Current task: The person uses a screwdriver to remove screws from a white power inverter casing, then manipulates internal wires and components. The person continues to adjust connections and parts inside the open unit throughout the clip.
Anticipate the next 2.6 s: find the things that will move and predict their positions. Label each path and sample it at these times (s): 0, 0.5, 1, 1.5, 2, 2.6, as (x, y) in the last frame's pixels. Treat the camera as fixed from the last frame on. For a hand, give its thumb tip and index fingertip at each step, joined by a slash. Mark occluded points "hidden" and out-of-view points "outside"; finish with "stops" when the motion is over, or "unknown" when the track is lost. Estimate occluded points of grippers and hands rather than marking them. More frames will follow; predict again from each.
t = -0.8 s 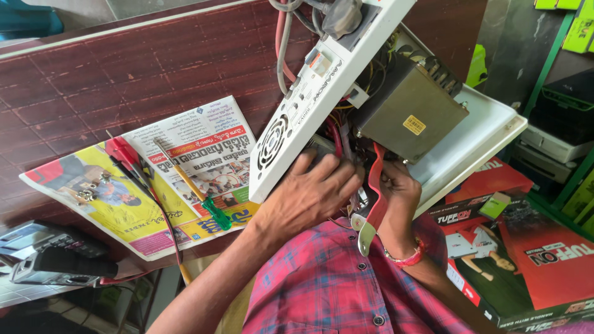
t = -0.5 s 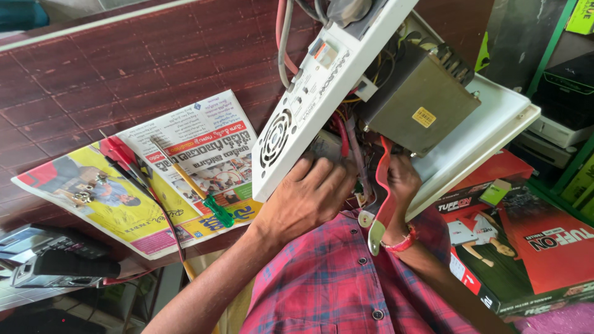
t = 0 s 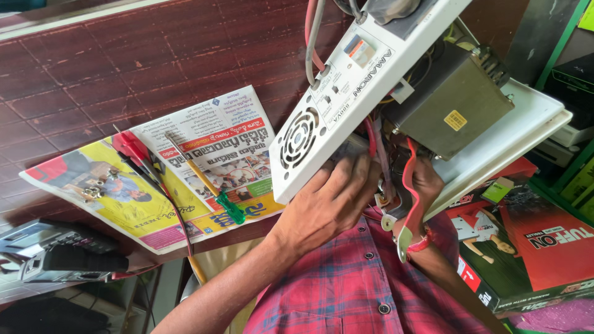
white power inverter with open casing: (418, 104) (414, 103) (411, 110) (406, 111) (411, 117) (412, 123)
left hand: (354, 195)/(374, 161) (356, 193)/(366, 156) (383, 172)/(376, 180) (374, 177)/(371, 170) (372, 184)/(372, 172) (350, 205)/(361, 180)
right hand: (391, 168)/(397, 156) (401, 164)/(391, 161) (399, 165)/(405, 150) (398, 168)/(391, 161) (395, 164)/(389, 159) (419, 161)/(400, 161)

